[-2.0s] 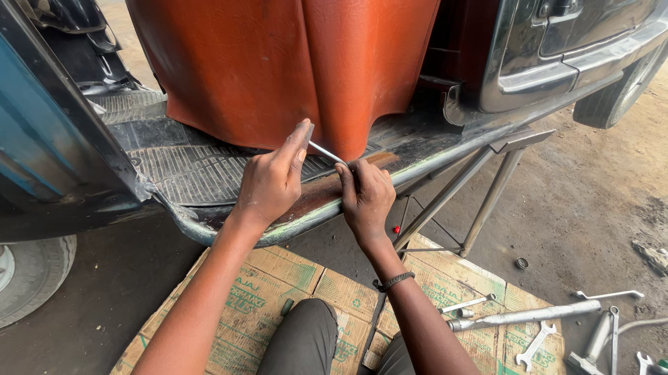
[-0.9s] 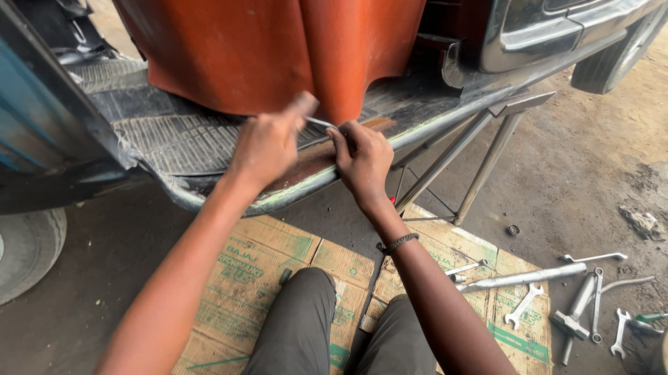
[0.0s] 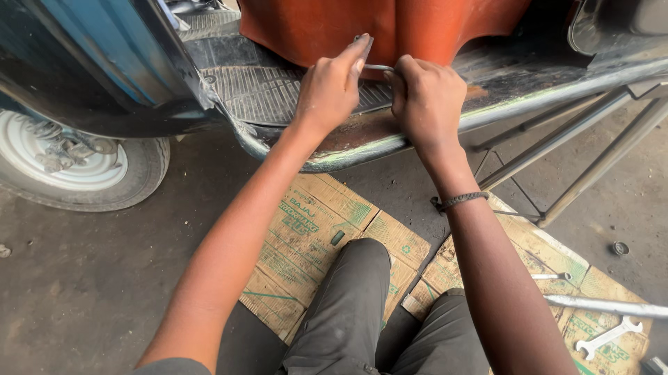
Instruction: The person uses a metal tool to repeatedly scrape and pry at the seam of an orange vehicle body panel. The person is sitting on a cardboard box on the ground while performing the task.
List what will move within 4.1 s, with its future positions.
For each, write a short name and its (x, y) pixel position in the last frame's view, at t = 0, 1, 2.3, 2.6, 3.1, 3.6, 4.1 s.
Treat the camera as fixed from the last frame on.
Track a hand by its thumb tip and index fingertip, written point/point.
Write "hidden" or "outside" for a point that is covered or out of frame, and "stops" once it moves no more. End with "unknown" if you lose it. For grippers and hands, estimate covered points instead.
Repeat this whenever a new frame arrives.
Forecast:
thin bent metal pipe with ring end: (382, 68) (392, 64) (387, 62) (386, 62) (383, 71) (396, 71) (397, 68)
small grey sandpaper piece: (364, 47) (383, 62) (376, 48) (366, 45) (365, 52) (387, 60) (388, 56)
left hand: (359, 61)/(365, 35) (377, 75)/(388, 45) (372, 72)/(385, 39) (365, 67)/(373, 33) (362, 74)/(369, 44) (383, 81)/(397, 52) (382, 77)/(406, 40)
right hand: (388, 71)/(404, 82) (397, 68)/(408, 81) (393, 67)/(405, 78) (393, 67)/(408, 82) (390, 74)/(404, 86) (401, 72)/(409, 86) (402, 71)/(409, 83)

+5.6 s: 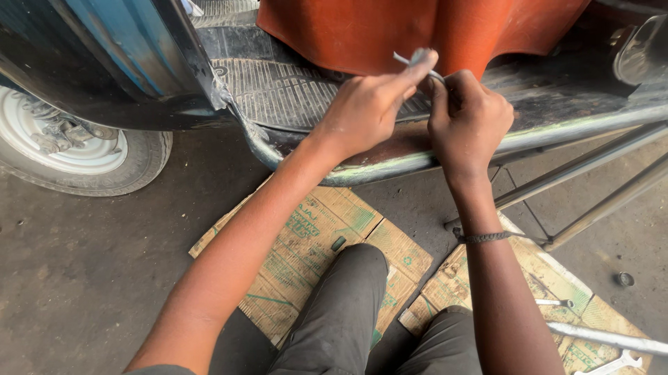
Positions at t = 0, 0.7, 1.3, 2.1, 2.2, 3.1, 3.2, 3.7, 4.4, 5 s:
thin bent metal pipe with ring end: (433, 74) (433, 76) (422, 80) (405, 80) (399, 72) (412, 78) (409, 78) (405, 78) (411, 104) (396, 98)
small grey sandpaper piece: (423, 58) (423, 62) (416, 57) (383, 36) (419, 64) (410, 56) (389, 36) (394, 52) (385, 42) (364, 44)
left hand: (409, 89)/(431, 52) (408, 92)/(437, 56) (394, 85)/(423, 43) (381, 64)/(393, 23) (404, 97)/(431, 58) (386, 86)/(423, 45) (379, 69)/(402, 22) (373, 79)/(406, 44) (372, 73)/(390, 39) (378, 54)/(383, 36)
right hand: (433, 77)/(444, 95) (436, 79)/(445, 93) (429, 88)/(434, 82) (427, 91)/(429, 90) (424, 91)/(427, 90) (423, 92)/(428, 82) (422, 90)/(429, 85) (414, 81)/(419, 97) (442, 84)/(412, 102) (431, 99)/(404, 108)

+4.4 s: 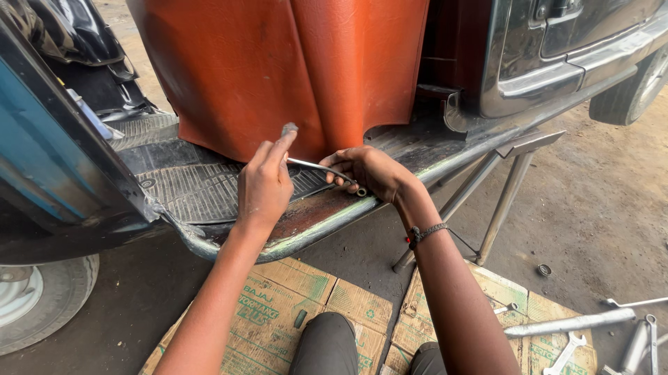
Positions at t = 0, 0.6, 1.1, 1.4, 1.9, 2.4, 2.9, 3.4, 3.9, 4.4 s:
thin bent metal pipe with ring end: (324, 169) (310, 167) (314, 153) (318, 153) (319, 155) (322, 152) (316, 145) (331, 151) (327, 153) (315, 143)
small grey sandpaper piece: (288, 131) (275, 133) (286, 132) (305, 142) (306, 136) (320, 142) (333, 149) (327, 139) (324, 138) (290, 121)
left hand: (285, 154)/(291, 129) (287, 138)/(288, 125) (287, 143)/(288, 122) (300, 150)/(308, 133) (297, 148)/(309, 131) (305, 157)/(325, 134) (317, 164)/(337, 143) (317, 155)/(330, 134) (316, 153)/(327, 131) (287, 139)/(294, 116)
right hand: (342, 150)/(324, 166) (336, 163)/(319, 172) (333, 167)/(324, 178) (329, 163)/(325, 178) (332, 165)/(334, 179) (336, 163)/(336, 181) (333, 162)/(335, 180) (338, 159)/(337, 159) stops

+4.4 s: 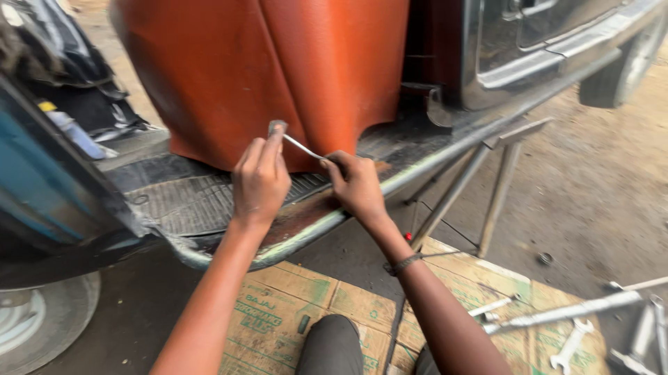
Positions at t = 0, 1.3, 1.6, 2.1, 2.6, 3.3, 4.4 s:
thin bent metal pipe with ring end: (305, 149) (309, 145) (308, 145) (320, 154) (315, 146) stops
small grey sandpaper piece: (278, 129) (321, 149) (319, 145) (310, 142) (327, 153) (320, 146) (322, 151)
left hand: (276, 147)/(281, 123) (317, 170)/(327, 152) (317, 163)/(324, 140) (301, 159)/(313, 138) (318, 169)/(331, 150) (306, 167)/(321, 136) (323, 164)/(333, 143)

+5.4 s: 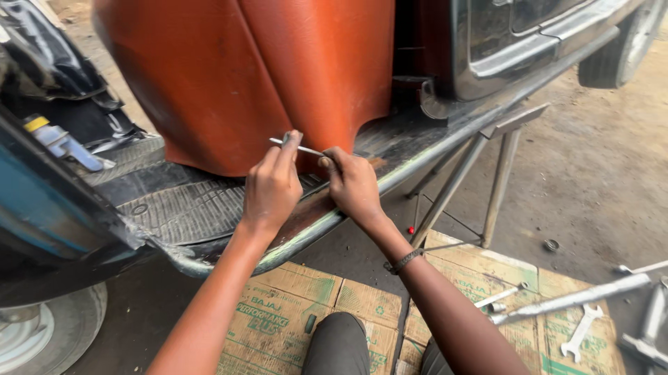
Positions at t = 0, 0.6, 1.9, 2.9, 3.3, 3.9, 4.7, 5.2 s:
small grey sandpaper piece: (292, 139) (312, 148) (326, 149) (314, 145) (311, 143) (297, 138) (318, 148) (306, 138)
left hand: (291, 153)/(295, 130) (309, 163)/(315, 138) (312, 165)/(329, 144) (305, 166)/(317, 137) (304, 161)/(316, 138) (297, 153)/(302, 132) (309, 162)/(323, 148) (305, 153)/(312, 138)
right hand: (327, 158)/(328, 158) (333, 166)/(325, 154) (339, 160)/(337, 159) (335, 165)/(330, 154) (339, 163)/(334, 151) (331, 164)/(330, 159) (328, 164)/(326, 160) (332, 168)/(326, 158)

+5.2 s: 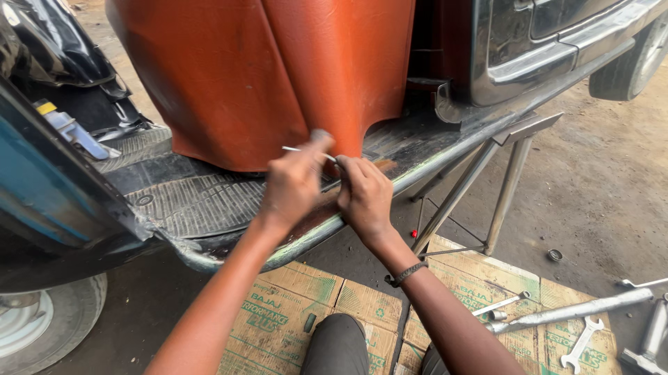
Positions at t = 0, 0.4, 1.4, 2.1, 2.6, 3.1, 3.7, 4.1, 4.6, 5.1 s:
thin bent metal pipe with ring end: (324, 155) (322, 158) (322, 158) (307, 154) (322, 160) (325, 162) (333, 159) (316, 151) (321, 156) (332, 157)
small grey sandpaper piece: (320, 140) (319, 142) (309, 138) (327, 143) (309, 139) (316, 144) (327, 149) (340, 151) (338, 157) (322, 150)
left hand: (319, 154)/(326, 140) (314, 155)/(323, 135) (306, 144)/(310, 125) (325, 156)/(334, 144) (309, 147)/(317, 136) (314, 149)/(315, 133) (326, 155)/(328, 140) (333, 160)/(338, 148) (330, 164)/(335, 154) (318, 154)/(324, 148)

